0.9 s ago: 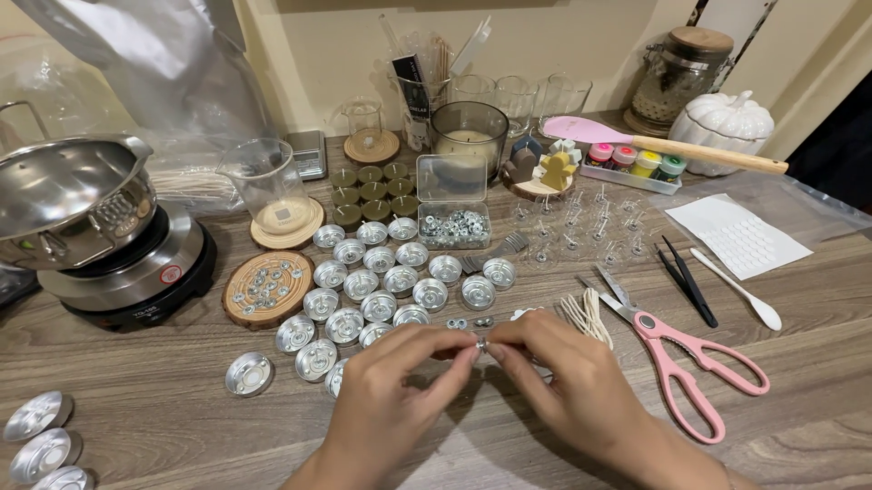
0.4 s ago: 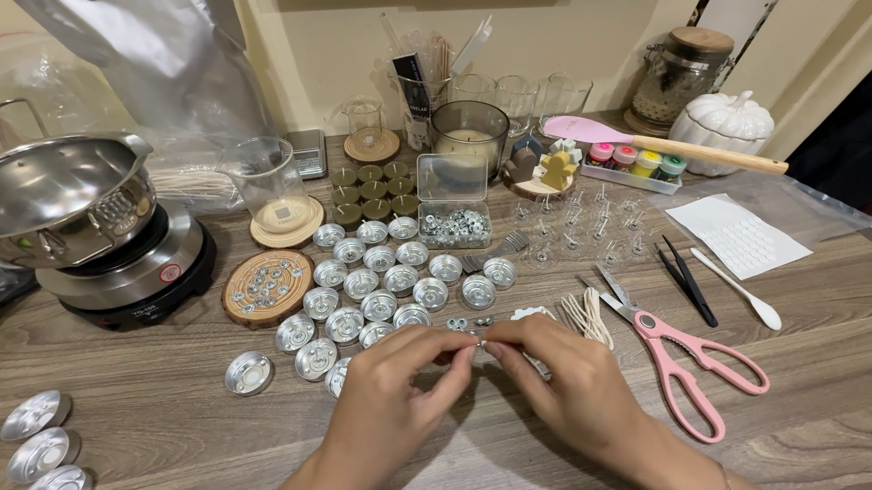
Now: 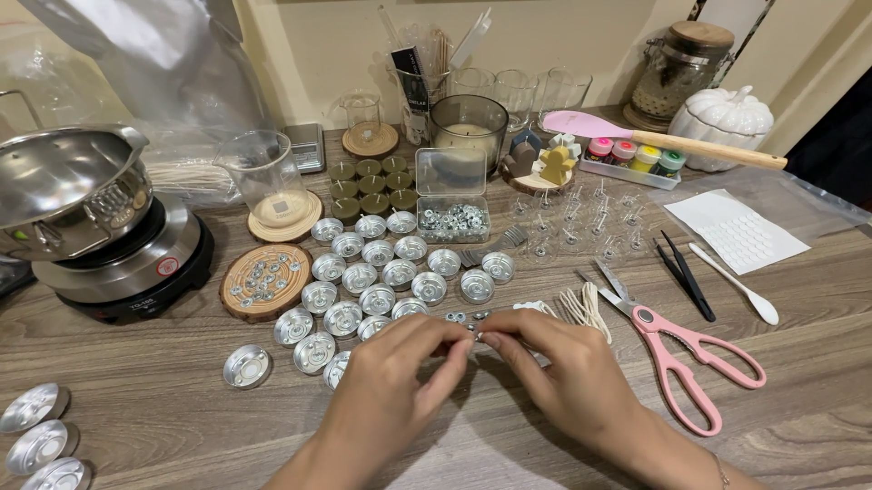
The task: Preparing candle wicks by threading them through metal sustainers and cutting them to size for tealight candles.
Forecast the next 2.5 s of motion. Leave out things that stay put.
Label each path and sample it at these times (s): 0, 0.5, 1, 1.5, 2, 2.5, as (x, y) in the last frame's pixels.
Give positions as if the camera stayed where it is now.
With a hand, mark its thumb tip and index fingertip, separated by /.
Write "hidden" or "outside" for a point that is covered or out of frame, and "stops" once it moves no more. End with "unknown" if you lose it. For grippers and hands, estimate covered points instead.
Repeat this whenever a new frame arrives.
white wick string: (538, 358) (518, 367) (518, 364) (521, 353) (528, 353) (533, 349)
right hand: (496, 345)/(490, 323) (480, 361)/(478, 331) (481, 359)/(479, 329) (485, 349)/(482, 316) (489, 343)/(486, 322) (494, 340)/(491, 323)

